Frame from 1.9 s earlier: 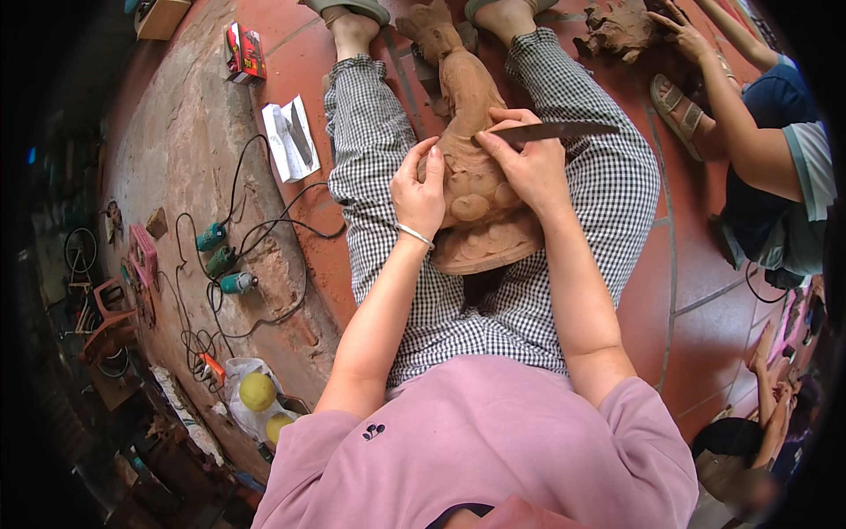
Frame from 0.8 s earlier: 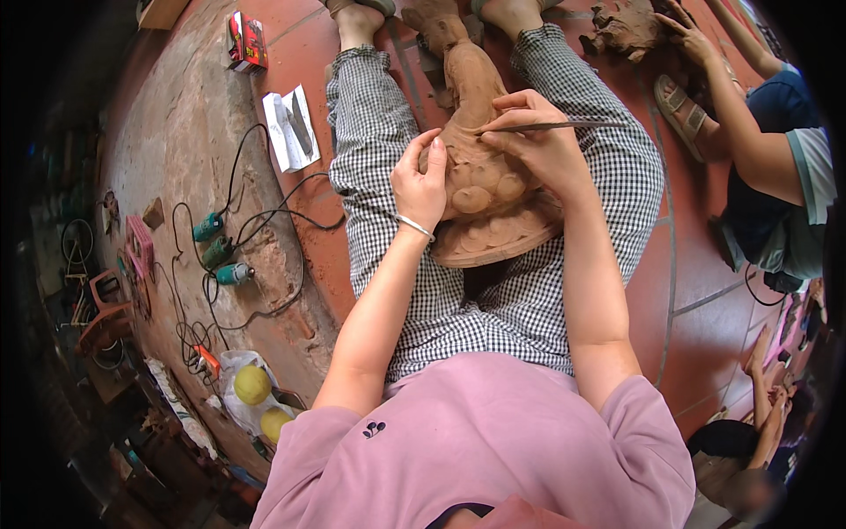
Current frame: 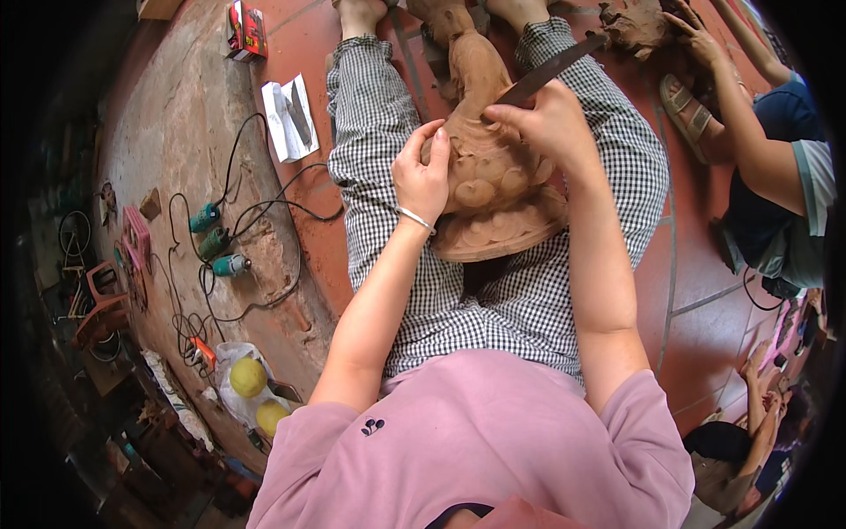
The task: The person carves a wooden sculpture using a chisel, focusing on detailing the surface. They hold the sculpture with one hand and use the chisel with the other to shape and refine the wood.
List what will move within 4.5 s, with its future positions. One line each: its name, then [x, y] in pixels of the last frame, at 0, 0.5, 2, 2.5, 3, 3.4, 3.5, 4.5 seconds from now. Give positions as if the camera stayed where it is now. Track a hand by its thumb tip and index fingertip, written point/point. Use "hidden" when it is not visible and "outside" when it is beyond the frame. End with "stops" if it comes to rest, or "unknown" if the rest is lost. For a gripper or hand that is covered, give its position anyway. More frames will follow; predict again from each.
flat metal carving blade: [545, 73] [535, 45] [603, 77] [548, 135] [552, 137] [546, 140] [546, 176] [514, 193]
right hand: [496, 110]/[509, 105] [498, 107]/[508, 94] [529, 79]/[542, 69] [509, 107]/[510, 94] [513, 113]/[513, 102] [511, 115]/[512, 102] [508, 135]/[508, 122] [502, 158]/[497, 137]

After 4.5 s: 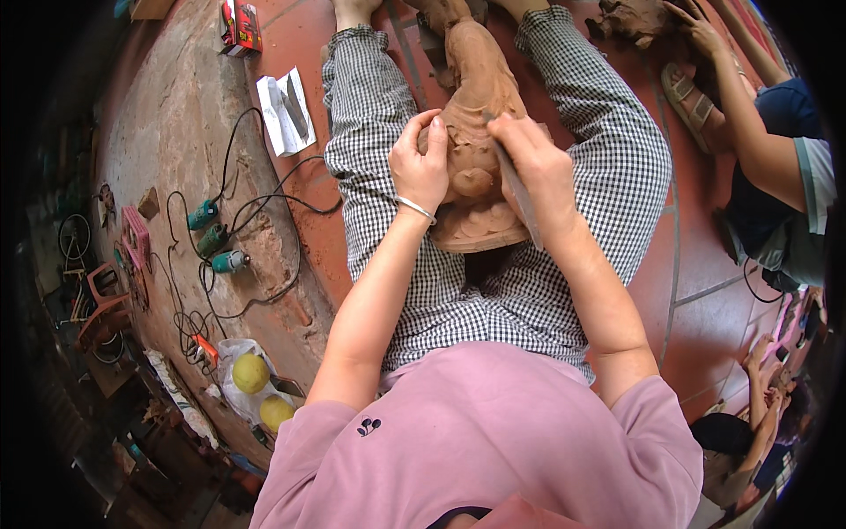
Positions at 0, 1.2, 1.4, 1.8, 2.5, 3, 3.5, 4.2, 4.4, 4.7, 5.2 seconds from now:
wooden Buddha statue: [473, 130] [488, 129] [480, 133] [475, 134] [481, 136] [485, 133] [488, 128] [481, 132] [482, 136] [485, 142] [483, 143]
flat metal carving blade: [516, 183] [584, 137] [561, 135] [545, 127] [553, 119] [576, 117] [603, 112] [551, 97] [495, 106] [433, 107] [454, 109]
left hand: [440, 120]/[437, 115] [442, 121]/[439, 115] [443, 120]/[440, 115] [444, 121]/[443, 115] [444, 120]/[441, 115] [441, 121]/[440, 116] [428, 121]/[437, 117] [427, 133]/[435, 120] stops
right hand: [503, 146]/[498, 125] [526, 117]/[527, 107] [498, 120]/[504, 116] [494, 116]/[502, 109] [505, 108]/[504, 97] [516, 112]/[507, 102] [561, 89]/[559, 93] [502, 113]/[502, 100] [496, 105]/[494, 98] [479, 105]/[470, 95] [475, 101]/[470, 91]

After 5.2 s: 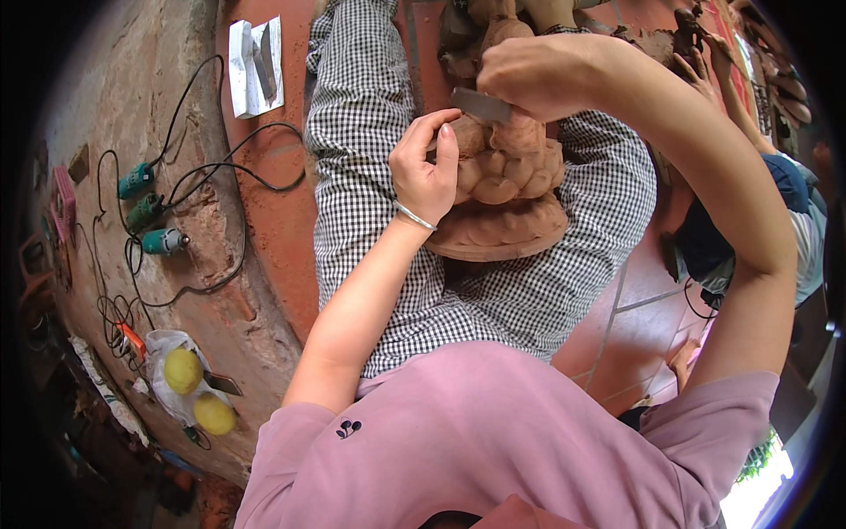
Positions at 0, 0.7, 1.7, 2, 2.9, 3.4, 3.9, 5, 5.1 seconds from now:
flat metal carving blade: [481, 106] [464, 92] [600, 104] [608, 92] [610, 105] [585, 145] [586, 136] [627, 142] [618, 144]
right hand: [507, 105]/[505, 94] [515, 117]/[511, 102] [536, 108]/[538, 91] [539, 98]/[537, 91] [552, 98]/[543, 91] [518, 118]/[528, 122] [519, 116]/[530, 114] [583, 115]/[574, 121] [568, 118]/[564, 119]

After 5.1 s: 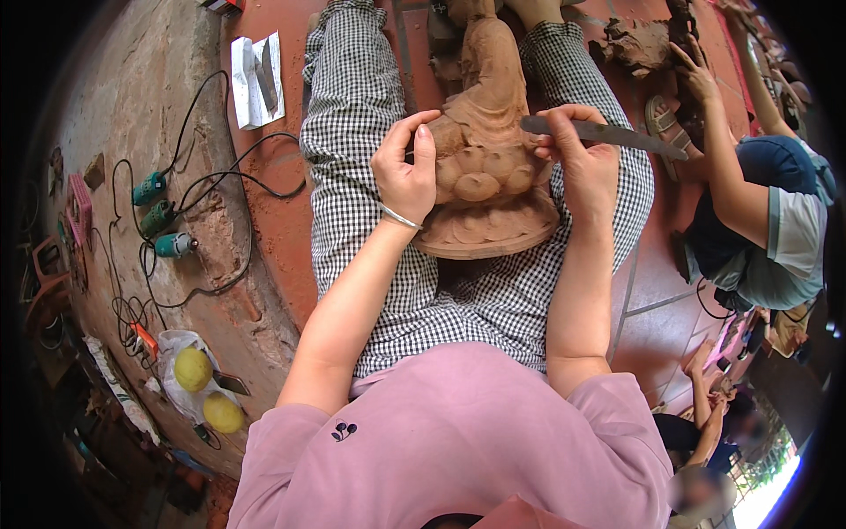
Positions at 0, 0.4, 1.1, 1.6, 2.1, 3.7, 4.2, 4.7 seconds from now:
flat metal carving blade: [605, 134] [578, 126] [541, 89] [454, 92] [429, 73] [592, 125] [585, 121] [586, 111]
right hand: [551, 110]/[549, 113] [507, 123]/[518, 120] [512, 130]/[516, 115] [487, 124]/[482, 107] [482, 116]/[480, 98] [529, 126]/[532, 119] [524, 133]/[524, 121] [524, 121]/[524, 107]

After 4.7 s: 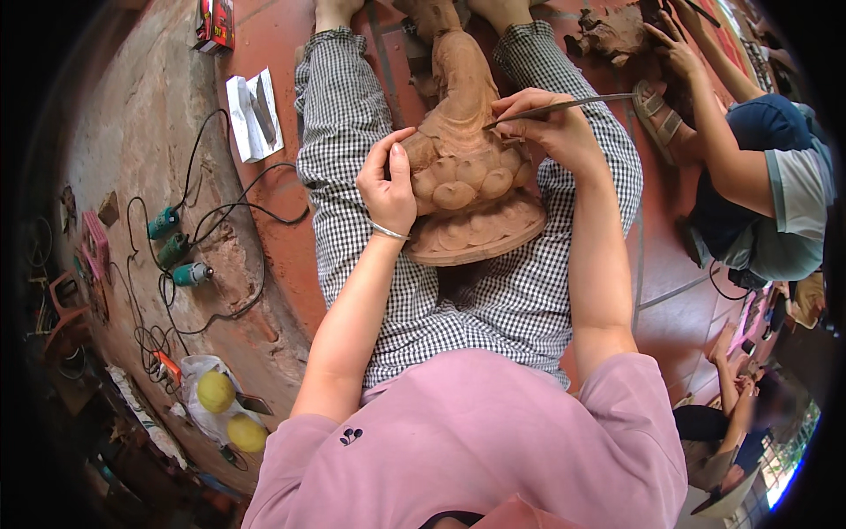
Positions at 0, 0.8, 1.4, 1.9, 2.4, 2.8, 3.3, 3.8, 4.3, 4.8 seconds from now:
flat metal carving blade: [559, 106] [565, 159] [553, 145] [550, 144] [529, 176] [529, 165] [523, 186] [544, 183] [533, 177] [566, 152]
left hand: [397, 146]/[408, 134] [386, 141]/[399, 127] [385, 139]/[398, 125] [386, 138]/[398, 124] [389, 138]/[400, 125] [388, 139]/[399, 125] [387, 139]/[399, 127] [388, 140]/[401, 127] [402, 139]/[412, 126] [425, 141]/[427, 127]
right hand: [500, 125]/[499, 111] [560, 133]/[524, 95] [563, 142]/[519, 122] [542, 128]/[509, 122] [495, 141]/[500, 127] [500, 141]/[504, 128] [498, 150]/[501, 139] [501, 152]/[503, 139] [503, 145]/[509, 138] [513, 131]/[520, 129]

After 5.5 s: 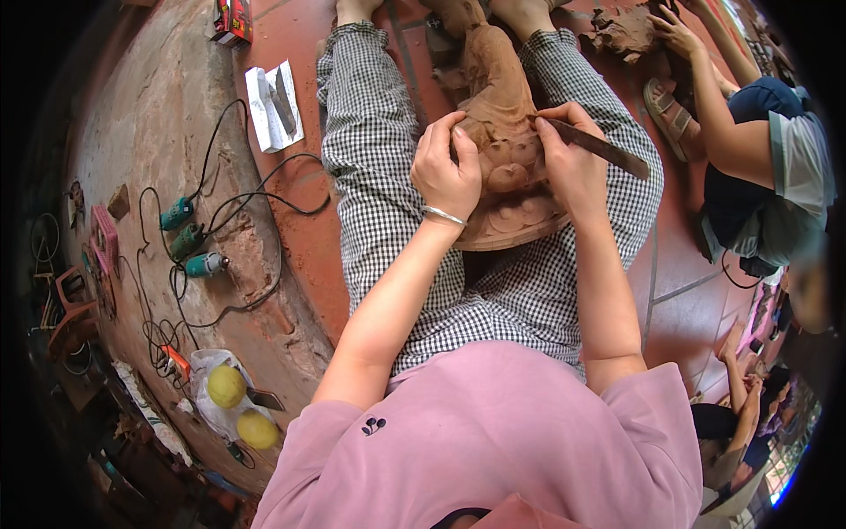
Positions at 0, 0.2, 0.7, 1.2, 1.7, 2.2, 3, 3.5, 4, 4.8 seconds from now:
wooden Buddha statue: [500, 130] [499, 129] [499, 127] [496, 127] [495, 128] [486, 132] [485, 141] [485, 140] [485, 137] [491, 146]
flat metal carving blade: [592, 144] [578, 161] [589, 150] [587, 155] [600, 176] [550, 85] [541, 75] [537, 73] [547, 62] [494, 59]
left hand: [458, 130]/[459, 115] [459, 130]/[458, 115] [456, 131]/[455, 116] [444, 132]/[453, 120] [426, 131]/[427, 111] [432, 133]/[432, 115] [431, 137]/[437, 119] [433, 137]/[439, 120] [434, 136]/[442, 122] [426, 134]/[434, 118]
right hand: [539, 124]/[544, 124] [532, 134]/[537, 132] [536, 127]/[537, 123] [527, 133]/[531, 130] [570, 139]/[569, 135] [501, 127]/[502, 119] [512, 126]/[504, 115] [508, 124]/[501, 116] [499, 101]/[500, 105] [476, 116]/[488, 107]

